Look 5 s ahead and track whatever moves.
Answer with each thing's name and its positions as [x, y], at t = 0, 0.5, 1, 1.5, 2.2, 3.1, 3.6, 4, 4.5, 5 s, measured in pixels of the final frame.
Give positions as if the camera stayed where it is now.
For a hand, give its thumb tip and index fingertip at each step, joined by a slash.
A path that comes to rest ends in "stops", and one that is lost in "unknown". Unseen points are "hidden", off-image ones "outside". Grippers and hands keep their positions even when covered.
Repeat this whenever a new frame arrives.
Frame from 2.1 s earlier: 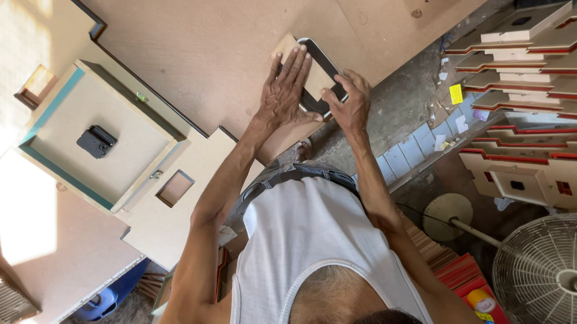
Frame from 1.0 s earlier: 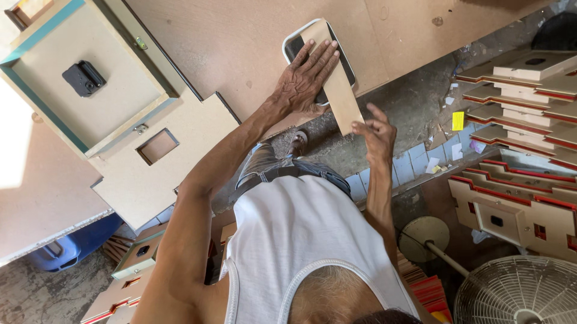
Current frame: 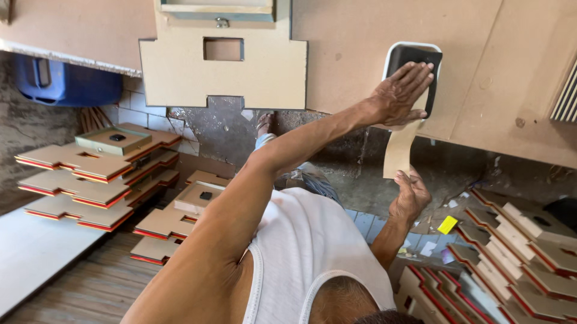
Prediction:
brown paper tape strip: [403, 131] [329, 109] [183, 59] [185, 21] [179, 17] [190, 19] [193, 21] [192, 22] [161, 21] [158, 18]
left hand: [427, 114]/[431, 76] [364, 133]/[399, 106] [195, 62]/[194, 61] [194, 27]/[187, 24] [187, 27]/[182, 25] [187, 33]/[183, 31] [187, 34]/[182, 33] [187, 34]/[183, 33] [191, 24]/[186, 24] [191, 20]/[184, 17]
right hand: [397, 176]/[402, 173] [363, 136]/[372, 133] [290, 63]/[294, 60] [294, 33]/[301, 37] [294, 32]/[301, 36] [296, 31]/[306, 38] [301, 37]/[312, 33] [296, 36]/[326, 16] [245, 25]/outside [249, 23]/[248, 8]

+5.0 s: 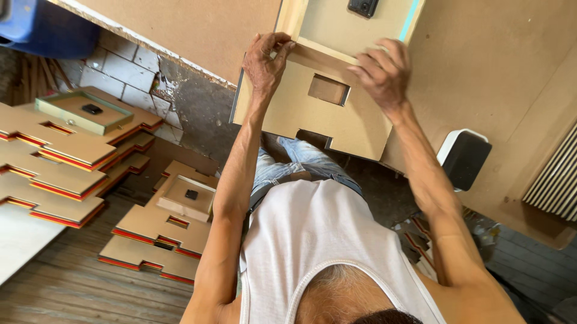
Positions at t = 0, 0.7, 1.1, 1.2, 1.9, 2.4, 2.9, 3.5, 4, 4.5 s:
brown paper tape strip: [323, 62] [344, 69] [344, 69] [345, 69] [348, 68] stops
left hand: [293, 42]/[287, 37] [282, 48]/[290, 38] [282, 50]/[285, 41] [279, 51]/[280, 42] [312, 59]/[313, 47] [314, 97]/[318, 79] [300, 94]/[298, 59] [321, 103]/[312, 73] [328, 104]/[319, 73] [274, 36]/[280, 22]
right hand: [348, 67]/[357, 56] [364, 83]/[370, 77] [360, 87]/[368, 75] [363, 87]/[367, 74] [338, 73]/[352, 70] [342, 100]/[350, 91] [361, 120]/[368, 94] [338, 127]/[354, 102] stops

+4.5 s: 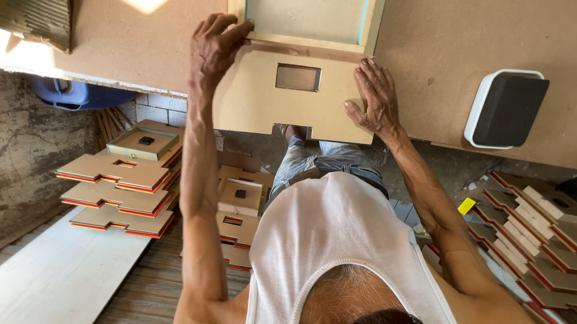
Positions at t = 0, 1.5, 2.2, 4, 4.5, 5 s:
left hand: [250, 34]/[251, 18] [352, 27]/[348, 13] [348, 40]/[348, 37] unknown
right hand: [346, 103]/[358, 71] [379, 83]/[393, 68] [330, 83]/[357, 43] [331, 114]/[334, 105] [319, 133]/[320, 122] [366, 141]/[364, 131]

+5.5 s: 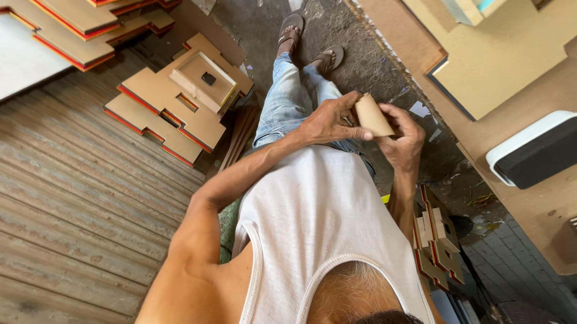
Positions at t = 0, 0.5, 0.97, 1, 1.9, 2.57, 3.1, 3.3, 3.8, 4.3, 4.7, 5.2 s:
brown paper tape strip: [372, 117] [348, 133] [372, 140] [375, 141] [493, 139] [524, 129] [534, 127] [527, 143] [531, 130] [529, 124] [532, 124] [499, 147]
left hand: [370, 136]/[367, 106] [340, 143]/[348, 123] [343, 155]/[356, 144] [347, 154]/[359, 143] [510, 132]/[554, 113] [447, 169]/[492, 162] [453, 169]/[493, 160] [487, 168]/[534, 144] [440, 167]/[511, 158] [438, 163]/[512, 151] [437, 161]/[522, 151] [447, 166]/[526, 154]
right hand: [364, 128]/[380, 100] [355, 139]/[357, 123] [400, 137]/[403, 126] [402, 139]/[405, 127] [467, 164]/[473, 160] [483, 159]/[496, 167] [466, 198]/[470, 201] [478, 186]/[486, 188] [477, 154]/[494, 164] [481, 151]/[490, 161] [483, 147]/[479, 155] [449, 169]/[453, 169]

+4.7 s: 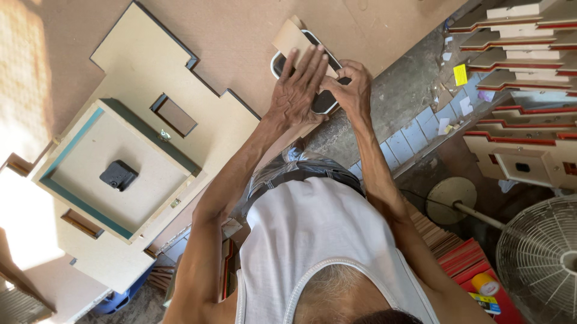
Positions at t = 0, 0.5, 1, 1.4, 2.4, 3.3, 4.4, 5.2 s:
brown paper tape strip: [300, 50] [322, 71] [342, 101] [350, 93] [196, 217] [178, 199] [181, 195] [164, 208]
left hand: [329, 129]/[324, 56] [333, 123]/[328, 51] [330, 108]/[324, 55] [343, 69]/[324, 35] [186, 223]/[184, 225] [158, 208]/[151, 212] [156, 210]/[150, 214] [156, 203]/[149, 207]
right hand: [324, 82]/[335, 80] [346, 107]/[350, 100] [369, 141]/[370, 138] [386, 123]/[385, 119] [236, 178]/[239, 172] [224, 152]/[225, 142] [227, 137]/[226, 119] [174, 182]/[156, 178]

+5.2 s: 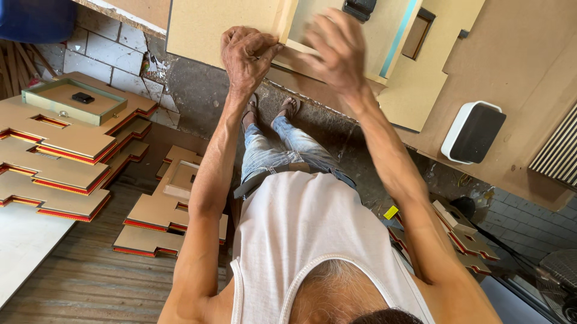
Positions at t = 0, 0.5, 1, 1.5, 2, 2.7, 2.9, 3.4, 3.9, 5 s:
brown paper tape strip: [302, 65] [326, 75] stops
left hand: [282, 48]/[272, 40] [308, 66]/[313, 45] [279, 57]/[287, 44] [284, 67]/[297, 50] [315, 109]/[325, 86] [304, 60]/[319, 39] [272, 43]/[272, 4] [269, 58]/[256, 24] [277, 60]/[264, 27] [357, 84]/[363, 59]
right hand: [304, 56]/[313, 38] [333, 74]/[345, 65] [355, 82]/[358, 75] [359, 94]/[361, 81] [336, 119]/[345, 95] [325, 67]/[334, 63] [340, 67]/[338, 64] [287, 105]/[294, 73] [332, 121]/[341, 94] [384, 95]/[388, 88]

